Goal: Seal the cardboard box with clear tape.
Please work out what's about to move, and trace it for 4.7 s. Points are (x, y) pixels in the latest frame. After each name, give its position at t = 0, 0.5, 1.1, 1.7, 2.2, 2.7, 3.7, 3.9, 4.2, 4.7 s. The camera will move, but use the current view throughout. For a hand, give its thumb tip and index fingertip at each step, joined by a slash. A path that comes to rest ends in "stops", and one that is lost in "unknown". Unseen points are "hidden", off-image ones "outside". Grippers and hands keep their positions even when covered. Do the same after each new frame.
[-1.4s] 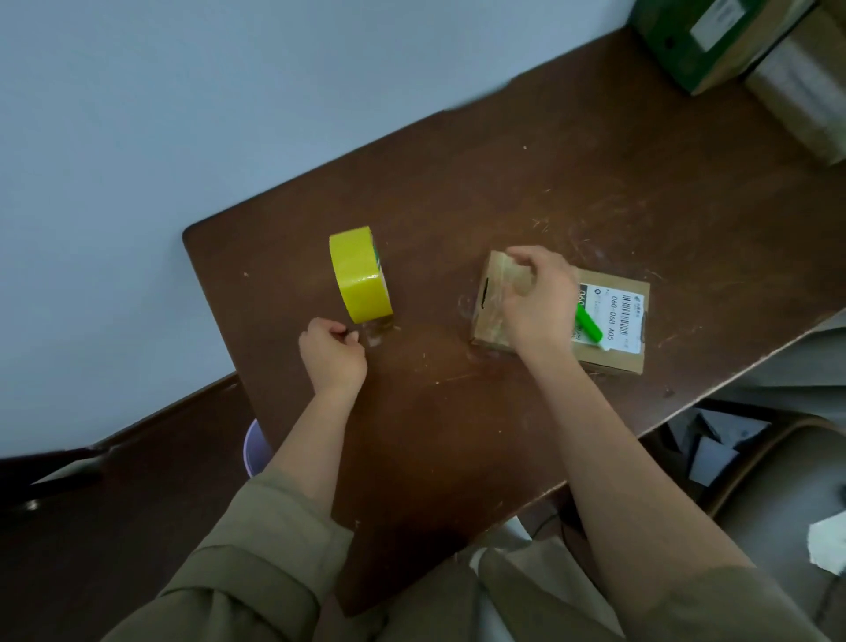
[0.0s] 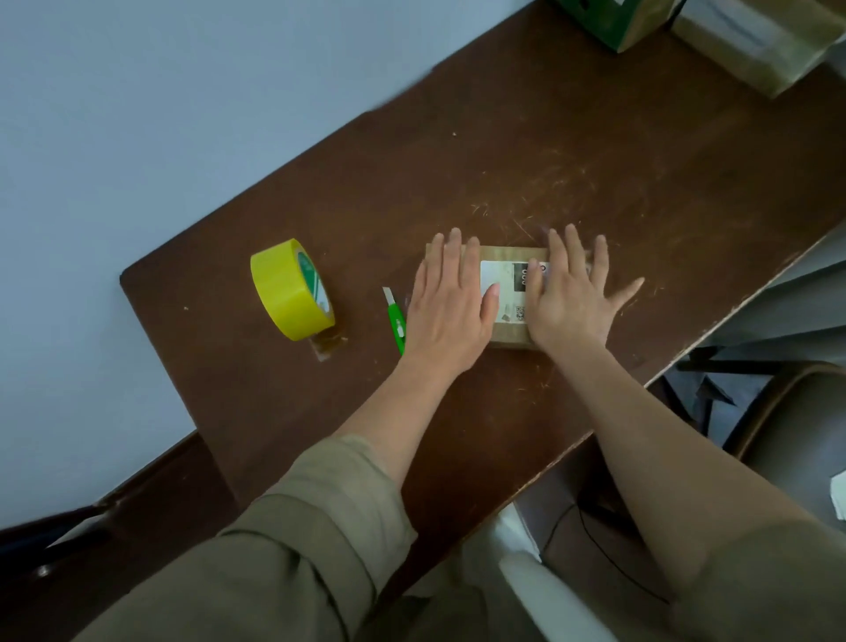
flat cardboard box with white labels: (509, 297) (507, 295) (502, 295) (512, 290) (513, 266) (510, 144) (644, 116) (650, 170) (693, 180) (733, 174)
left hand: (494, 282)/(470, 240) (486, 242)/(464, 254) (475, 252)/(455, 248) (458, 222)/(437, 243) (426, 170)/(451, 232) (341, 14)/(379, 109) outside outside/(565, 50) outside/(610, 50) outside/(712, 29)
right hand: (537, 259)/(554, 229) (541, 261)/(551, 250) (549, 258)/(548, 246) (598, 237)/(593, 244) (636, 199)/(598, 238) (712, 25)/(680, 47) (732, 177)/(665, 208) outside outside outside/(799, 39)

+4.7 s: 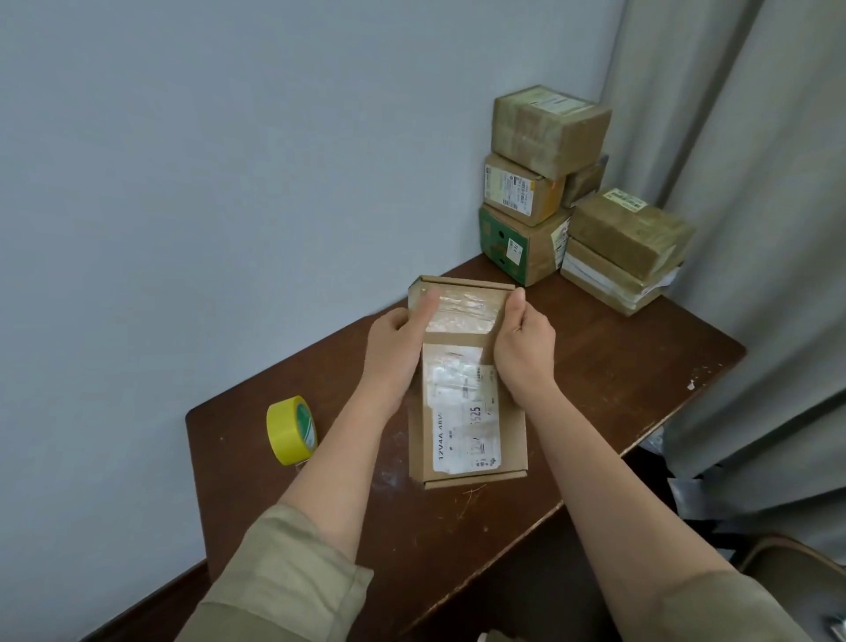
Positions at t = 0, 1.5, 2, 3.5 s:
flat cardboard box with white labels: (467, 383) (547, 259) (656, 234) (632, 208)
left hand: (434, 284)/(445, 328) (526, 242)/(499, 267) (613, 216)/(603, 224) (635, 209)/(610, 217)
right hand: (518, 287)/(493, 328) (629, 224)/(627, 221) (713, 200)/(703, 208) (690, 201)/(676, 211)

